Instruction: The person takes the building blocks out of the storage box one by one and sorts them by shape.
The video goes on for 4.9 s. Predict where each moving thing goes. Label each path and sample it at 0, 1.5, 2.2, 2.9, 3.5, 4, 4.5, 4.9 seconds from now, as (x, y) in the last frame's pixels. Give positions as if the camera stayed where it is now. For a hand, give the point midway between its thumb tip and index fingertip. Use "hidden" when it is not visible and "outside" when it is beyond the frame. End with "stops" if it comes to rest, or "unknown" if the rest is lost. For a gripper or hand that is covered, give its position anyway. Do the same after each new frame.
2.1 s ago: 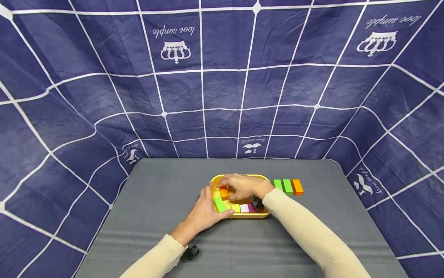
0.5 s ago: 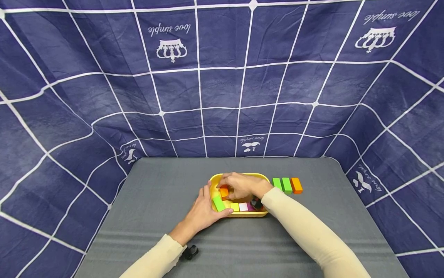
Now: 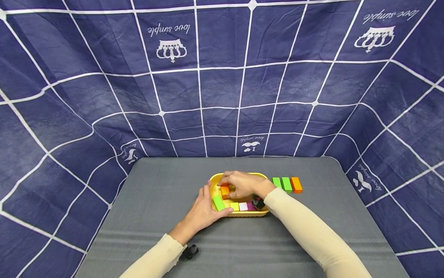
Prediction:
orange rectangular block: (225, 192) (242, 187) (251, 183) (260, 180) (268, 178) (275, 177) (283, 178) (291, 179)
right hand: (221, 194) (238, 188) (248, 184) (256, 180) (266, 178) (273, 177) (282, 177) (289, 180)

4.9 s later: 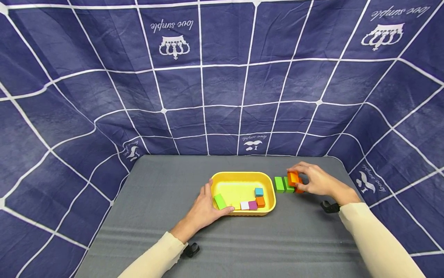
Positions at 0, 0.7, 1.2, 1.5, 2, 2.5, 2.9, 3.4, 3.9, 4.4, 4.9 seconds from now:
orange rectangular block: (293, 179) (304, 182) stops
right hand: (292, 180) (304, 182) (309, 183) (310, 184) (310, 186) (308, 186) (308, 187) (309, 185) (308, 183) (302, 181) (298, 181)

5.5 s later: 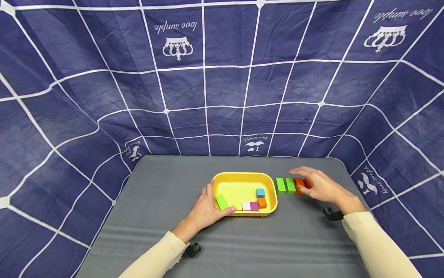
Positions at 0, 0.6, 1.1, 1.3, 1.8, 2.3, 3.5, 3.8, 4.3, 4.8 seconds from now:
right hand: (295, 182) (286, 182) (278, 182) (275, 182) (265, 184) (250, 187) (224, 200) (220, 204) (218, 207) (218, 207)

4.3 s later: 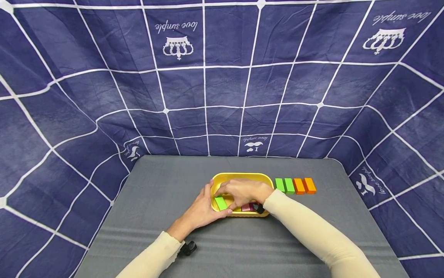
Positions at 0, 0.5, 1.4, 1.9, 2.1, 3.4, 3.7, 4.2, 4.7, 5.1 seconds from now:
green rectangular block: (221, 203) (220, 203) (224, 200) (228, 197) (230, 196) (265, 185) (274, 182) (290, 178) (304, 177) (313, 178)
right hand: (217, 208) (217, 207) (220, 202) (223, 199) (226, 199) (260, 185) (272, 182) (289, 179) (303, 178) (312, 179)

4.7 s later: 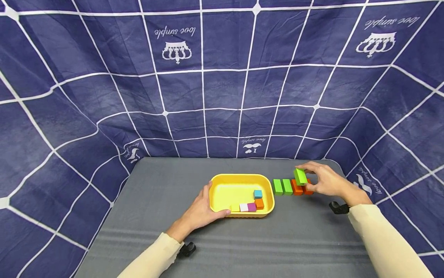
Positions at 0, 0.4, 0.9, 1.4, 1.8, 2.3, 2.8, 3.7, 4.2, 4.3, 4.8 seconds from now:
green rectangular block: (300, 177) (310, 178) (317, 181) (318, 184) stops
right hand: (300, 179) (309, 179) (317, 182) (319, 187) (319, 188) (318, 187) (311, 183) (269, 189) (246, 197) (243, 200) (239, 208)

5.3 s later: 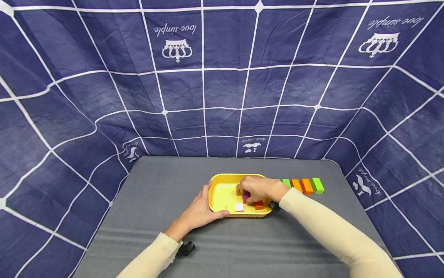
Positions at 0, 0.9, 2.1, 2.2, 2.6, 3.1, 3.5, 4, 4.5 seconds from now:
purple cube block: (246, 198) (246, 197) (266, 190) (269, 191) (277, 191) (282, 199) (282, 203) stops
right hand: (240, 201) (242, 200) (262, 194) (265, 194) (275, 195) (280, 201) (280, 206) (279, 207) (275, 193)

